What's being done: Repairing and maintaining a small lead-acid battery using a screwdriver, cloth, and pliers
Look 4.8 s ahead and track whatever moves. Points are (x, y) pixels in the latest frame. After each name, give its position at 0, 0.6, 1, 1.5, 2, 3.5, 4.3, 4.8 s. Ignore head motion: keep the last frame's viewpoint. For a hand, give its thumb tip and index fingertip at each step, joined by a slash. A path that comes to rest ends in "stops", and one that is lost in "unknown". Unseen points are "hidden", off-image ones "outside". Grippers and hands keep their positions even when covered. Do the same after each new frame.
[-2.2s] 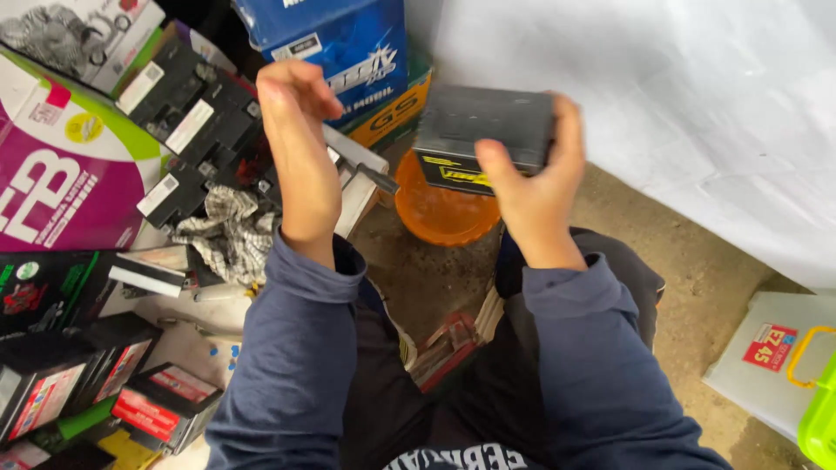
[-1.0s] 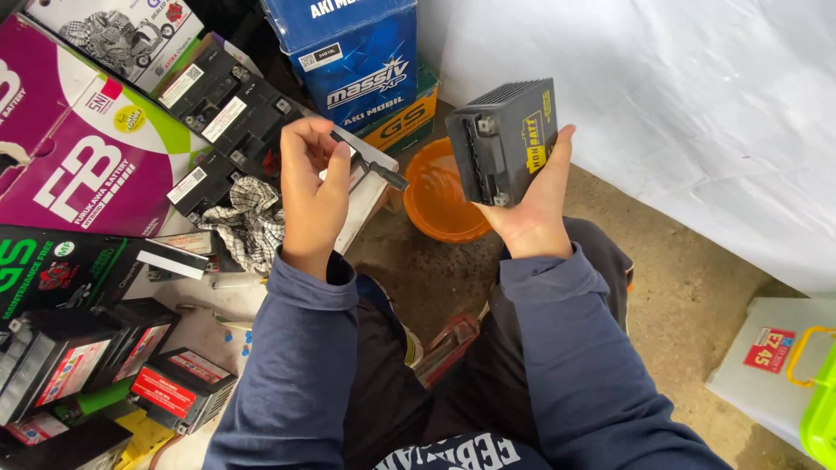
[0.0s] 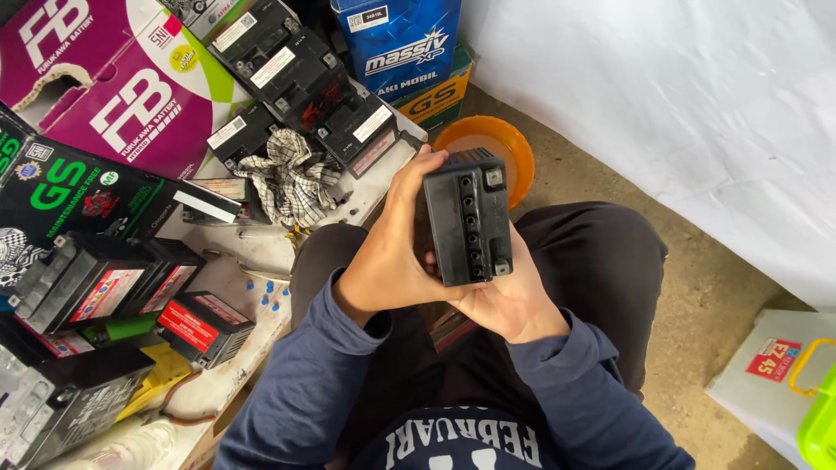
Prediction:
small black battery with yellow label: (468, 219) (421, 239) (317, 285) (215, 376) (200, 419) (235, 381) (226, 384) (233, 386)
black and white checkered cloth: (290, 178) (290, 178) (290, 178) (290, 178) (290, 178) (290, 178) (261, 187) (224, 338)
left hand: (480, 285)/(438, 152) (449, 297)/(368, 182) (354, 329)/(242, 252) (265, 410)/(118, 377) (270, 439)/(120, 412) (280, 413)/(184, 366) (272, 415)/(179, 371) (281, 407)/(188, 363)
right hand: (491, 189)/(459, 222) (456, 210)/(421, 219) (357, 239)/(328, 232) (251, 322)/(235, 305) (224, 403)/(185, 370) (325, 193)/(321, 177) (246, 206)/(249, 190) (224, 379)/(156, 360)

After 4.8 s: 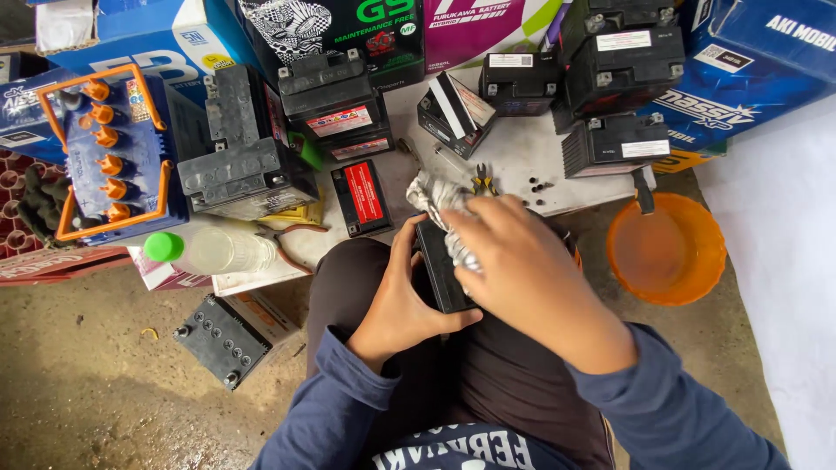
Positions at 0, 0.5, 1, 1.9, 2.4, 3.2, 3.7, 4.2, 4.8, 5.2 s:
small black battery with yellow label: (448, 265) (447, 276) (445, 276) (444, 274) (447, 277) (458, 274) (405, 269) (338, 275) (350, 292) (322, 295)
black and white checkered cloth: (444, 215) (457, 261) (458, 271) (454, 254) (456, 261) (570, 160) (505, 95) (514, 129) (502, 159) (502, 159)
left hand: (471, 316)/(429, 216) (466, 321)/(428, 223) (469, 324)/(432, 218) (469, 327)/(433, 218) (468, 328)/(433, 216) (475, 336)/(437, 222) (424, 325)/(369, 221) (371, 329)/(289, 229) (373, 346)/(304, 242) (348, 353)/(276, 252)
right hand: (469, 261)/(449, 203) (476, 305)/(454, 238) (475, 317)/(467, 245) (457, 268)/(455, 217) (463, 280)/(456, 236) (574, 162)/(604, 142) (513, 119)/(516, 90) (499, 154)/(516, 125) (438, 220)/(438, 212) (444, 216)/(442, 215)

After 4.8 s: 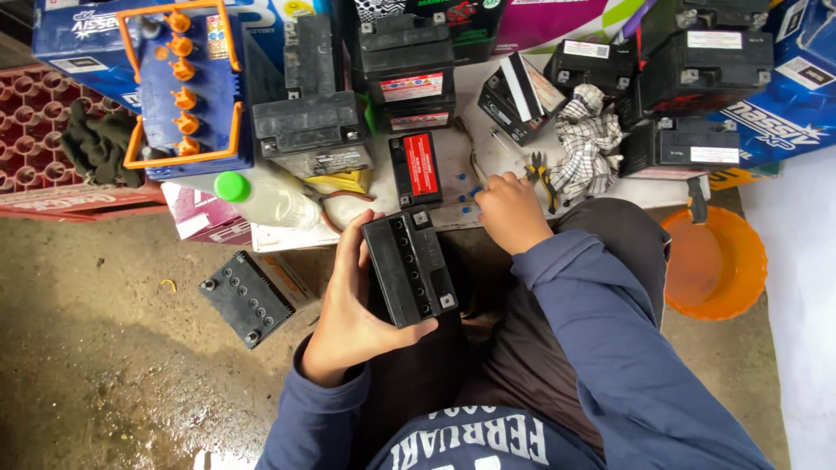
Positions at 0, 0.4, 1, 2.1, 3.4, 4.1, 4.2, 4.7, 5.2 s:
small black battery with yellow label: (409, 268) (378, 267) (380, 270) (375, 269) (372, 268) (384, 267) stops
small blue cell cap: hidden hidden (373, 316) hidden (381, 308) (396, 308) (398, 307) (398, 310) (390, 309)
small blue cell cap: (466, 210) (466, 210) (466, 210) (466, 210) (464, 224) (368, 299) (371, 296) stops
left hand: (423, 326)/(371, 210) (396, 328)/(340, 216) (405, 325)/(343, 223) (397, 324)/(340, 221) (399, 336)/(329, 219) (412, 331)/(349, 217) (407, 325)/(350, 218) stops
right hand: (485, 213)/(486, 205) (492, 210)/(490, 208) (394, 325)/(382, 305) (404, 336)/(378, 313) (463, 229)/(465, 222) (390, 299)/(365, 259) (391, 301)/(368, 253) (393, 305)/(363, 256) (402, 326)/(364, 284)

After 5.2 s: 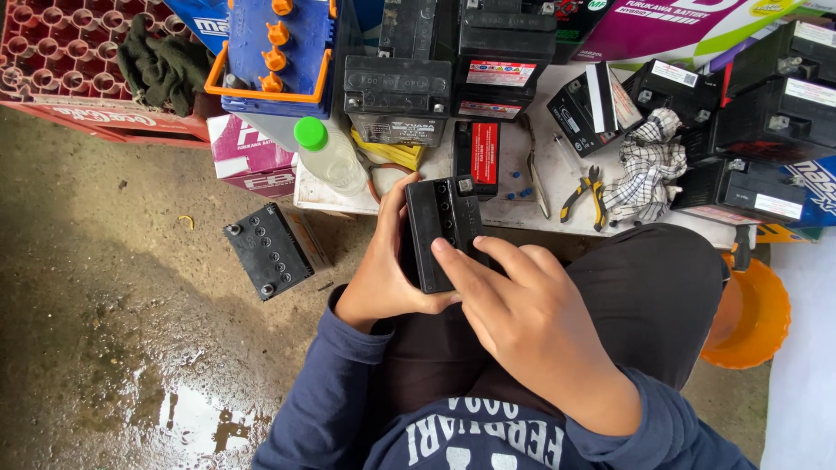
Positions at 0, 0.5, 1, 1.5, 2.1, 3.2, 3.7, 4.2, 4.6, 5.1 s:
small black battery with yellow label: (443, 234) (430, 230) (430, 231) (433, 232) (438, 234) (445, 235) (432, 231) (416, 234) (418, 232) (412, 238)
small blue cell cap: (449, 275) (440, 273) (442, 274) (443, 275) (455, 279) hidden (443, 272) (430, 275) stops
small blue cell cap: (443, 256) (436, 254) (438, 257) (441, 258) (451, 261) hidden (439, 254) (424, 255) stops
small blue cell cap: (511, 196) (511, 196) hidden hidden (445, 241) hidden (435, 237) (420, 238) stops
small blue cell cap: (522, 193) (522, 193) (522, 193) (522, 193) (522, 193) (522, 193) hidden hidden hidden (418, 234)
left hand: (454, 295)/(414, 176) (444, 297)/(398, 173) (449, 305)/(394, 171) (450, 304)/(397, 173) (458, 309)/(409, 175) (456, 298)/(416, 178) (445, 299)/(397, 176) (443, 304)/(376, 175) (447, 302)/(381, 183) (439, 303)/(380, 182)
right hand: (467, 293)/(443, 243) (485, 270)/(496, 212) (500, 204)/(502, 192) (502, 200)/(506, 201) (455, 246)/(444, 229) (455, 270)/(420, 216) (509, 238)/(479, 210) (519, 194)/(514, 185) (517, 185)/(518, 173) (430, 239)/(407, 198)

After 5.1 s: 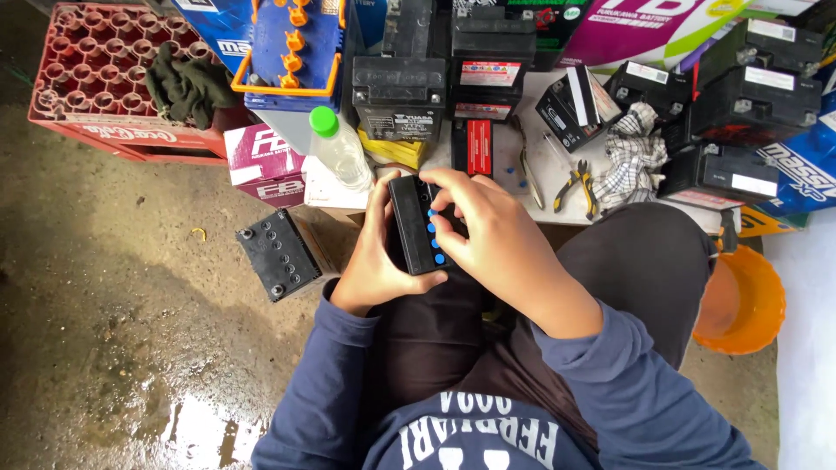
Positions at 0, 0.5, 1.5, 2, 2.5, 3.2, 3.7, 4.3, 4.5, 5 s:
small blue cell cap: (522, 184) (522, 184) hidden hidden (522, 183) (458, 191) (435, 195) (430, 196) stops
right hand: (441, 218)/(423, 177) (434, 228)/(401, 175) (534, 156)/(513, 136) (519, 190)/(516, 176) (525, 188)/(525, 175) (468, 197)/(466, 184) (444, 195)/(441, 191) (450, 217)/(434, 189) (449, 223)/(432, 190) (520, 164)/(507, 152)

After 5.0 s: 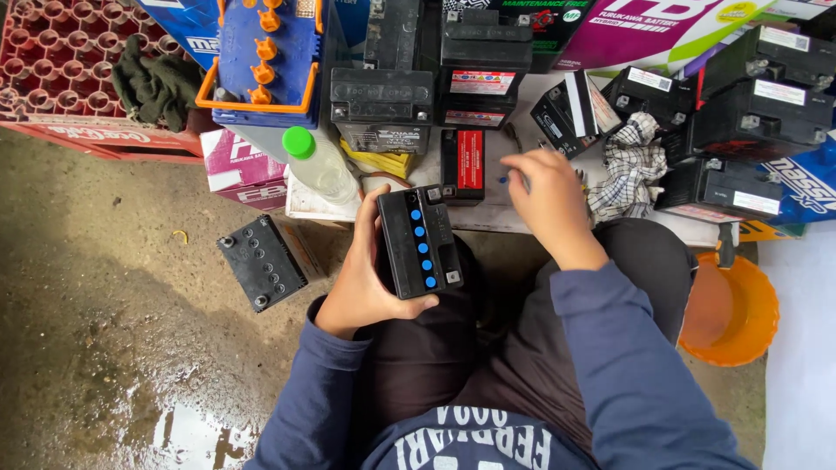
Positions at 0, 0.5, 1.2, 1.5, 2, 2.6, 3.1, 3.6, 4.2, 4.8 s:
small black battery with yellow label: (419, 242) (421, 244) (426, 249) (427, 251) (427, 251) (419, 247) (498, 248) (539, 220) (517, 185) (508, 179)
small blue cell cap: (430, 282) (431, 284) (435, 289) (439, 291) (441, 291) (425, 286) (499, 287) (535, 253) (512, 214) (502, 208)
small blue cell cap: (426, 265) (428, 267) (432, 273) (436, 274) (439, 274) (424, 269) (499, 271) (539, 239) (514, 201) (505, 196)
small blue cell cap: (423, 248) (424, 250) (429, 256) (432, 258) (435, 257) (421, 252) (501, 256) (543, 226) (516, 190) (506, 184)
small blue cell cap: (419, 231) (421, 234) (425, 239) (429, 241) (424, 239) (419, 237) (501, 241) (547, 212) (519, 177) (509, 172)
small blue cell cap: (415, 214) (416, 218) (422, 222) (425, 224) (422, 222) (417, 220) (503, 225) (550, 200) (521, 166) (512, 159)
small blue cell cap: (503, 179) (488, 180) (454, 182) (418, 208) (417, 207) (415, 205) (505, 211) (558, 186) (528, 152) (519, 146)
left hand: (437, 312)/(386, 188) (438, 313)/(388, 191) (441, 320)/(391, 194) (444, 321)/(396, 195) (437, 311)/(400, 197) (426, 308)/(395, 195) (496, 310)/(484, 191) (504, 230)/(493, 161) (473, 228)/(454, 165) (484, 235)/(479, 144)
right hand: (515, 174)/(501, 161) (511, 190)/(508, 193) (463, 191)/(463, 157) (432, 211)/(410, 169) (425, 230)/(394, 182) (453, 307)/(454, 176) (495, 303)/(505, 187) (527, 267)/(561, 184) (509, 226)/(533, 163) (502, 220)/(531, 146)

